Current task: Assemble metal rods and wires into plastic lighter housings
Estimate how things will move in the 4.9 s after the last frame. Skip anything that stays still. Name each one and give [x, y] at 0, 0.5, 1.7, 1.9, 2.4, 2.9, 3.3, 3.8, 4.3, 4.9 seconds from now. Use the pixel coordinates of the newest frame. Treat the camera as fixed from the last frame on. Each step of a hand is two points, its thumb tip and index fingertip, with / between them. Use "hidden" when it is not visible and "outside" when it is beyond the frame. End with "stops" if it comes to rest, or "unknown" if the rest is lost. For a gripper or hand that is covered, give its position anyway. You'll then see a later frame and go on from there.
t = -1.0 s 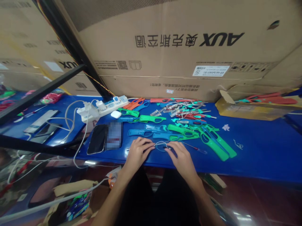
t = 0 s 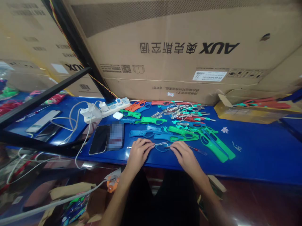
left hand: [154, 146]/[155, 145] [154, 146]/[155, 145] [162, 144]/[162, 144] [161, 144]/[161, 144] [161, 144]/[161, 144] [160, 144]/[159, 142] [159, 143]/[158, 143] [159, 142]/[159, 142] [159, 143]/[160, 143] [159, 144]/[158, 141]
right hand: [172, 148]/[169, 148] [172, 151]/[168, 147] [171, 144]/[166, 141] [169, 141]/[167, 144] [162, 138]/[161, 139] [160, 132]/[160, 132] [167, 147]/[164, 143] stops

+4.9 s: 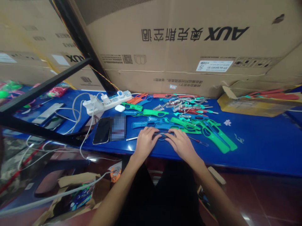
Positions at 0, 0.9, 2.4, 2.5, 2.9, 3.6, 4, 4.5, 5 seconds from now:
left hand: [160, 135]/[160, 133] [159, 140]/[158, 135] [154, 136]/[154, 137] [154, 136]/[154, 137] [153, 136]/[155, 136] [162, 144]/[166, 136] [162, 143]/[165, 136] [172, 117]/[174, 116] [174, 111]/[176, 112]
right hand: [167, 139]/[164, 135] [165, 140]/[164, 134] [166, 140]/[165, 135] [166, 141]/[165, 135] [166, 140]/[165, 133] [166, 138]/[166, 135] [166, 138]/[166, 135] [165, 138]/[165, 135] [177, 134]/[173, 128]

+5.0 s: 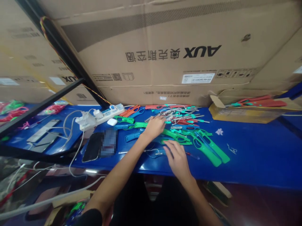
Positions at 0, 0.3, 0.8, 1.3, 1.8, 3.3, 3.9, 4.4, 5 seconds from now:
small teal plastic trigger: hidden [146, 137] [146, 154] [151, 155] [154, 154] [154, 153] stops
left hand: [164, 123]/[166, 123] [146, 140]/[147, 133] [148, 157]/[145, 152] [150, 154]/[152, 150] [153, 151]/[153, 152] [152, 151]/[151, 153] [153, 150]/[151, 152] [153, 149]/[151, 151] [152, 147]/[150, 150]
right hand: [165, 148]/[162, 142] [166, 156]/[162, 151] [162, 162]/[160, 152] [163, 161]/[160, 152] [163, 161]/[160, 152] [164, 161]/[159, 153] [164, 162]/[159, 153] [164, 161]/[159, 153] [162, 166]/[159, 153]

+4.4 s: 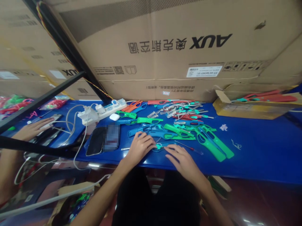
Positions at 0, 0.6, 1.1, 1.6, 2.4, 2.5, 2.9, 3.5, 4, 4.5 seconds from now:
left hand: [156, 144]/[154, 146] [156, 141]/[154, 144] [157, 142]/[154, 145] [159, 145]/[155, 145] [155, 144]/[157, 146] [155, 145]/[157, 146] [156, 144]/[159, 143] [154, 146]/[156, 147] [152, 145]/[157, 147] [150, 146]/[155, 143]

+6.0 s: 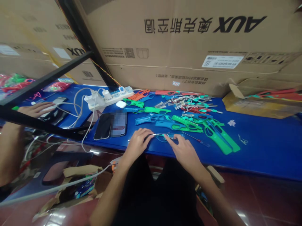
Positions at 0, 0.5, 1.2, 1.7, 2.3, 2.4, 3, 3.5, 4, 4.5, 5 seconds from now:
left hand: [153, 135]/[154, 136] [154, 136]/[155, 136] [153, 137]/[155, 138] [153, 137]/[155, 133] [165, 145]/[166, 136] [164, 144]/[166, 136] [162, 141]/[165, 135] stops
right hand: [175, 144]/[165, 136] [176, 144]/[165, 136] [175, 144]/[165, 135] [174, 143]/[165, 135] [172, 143]/[169, 136] [172, 143]/[168, 136] [163, 138]/[165, 133] stops

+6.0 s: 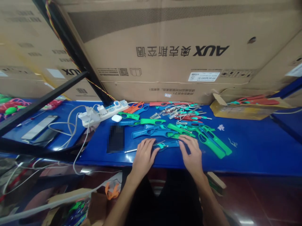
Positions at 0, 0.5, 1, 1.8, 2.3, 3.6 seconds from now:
left hand: [158, 148]/[157, 140] [151, 134]/[150, 127] [166, 107]/[166, 107] [160, 104]/[159, 104] [155, 114]/[154, 114] [158, 142]/[159, 141]
right hand: [181, 143]/[178, 139] [233, 148]/[231, 144] [236, 136]/[235, 138] [231, 138]/[228, 138] [237, 138]/[233, 138] [223, 122]/[225, 128]

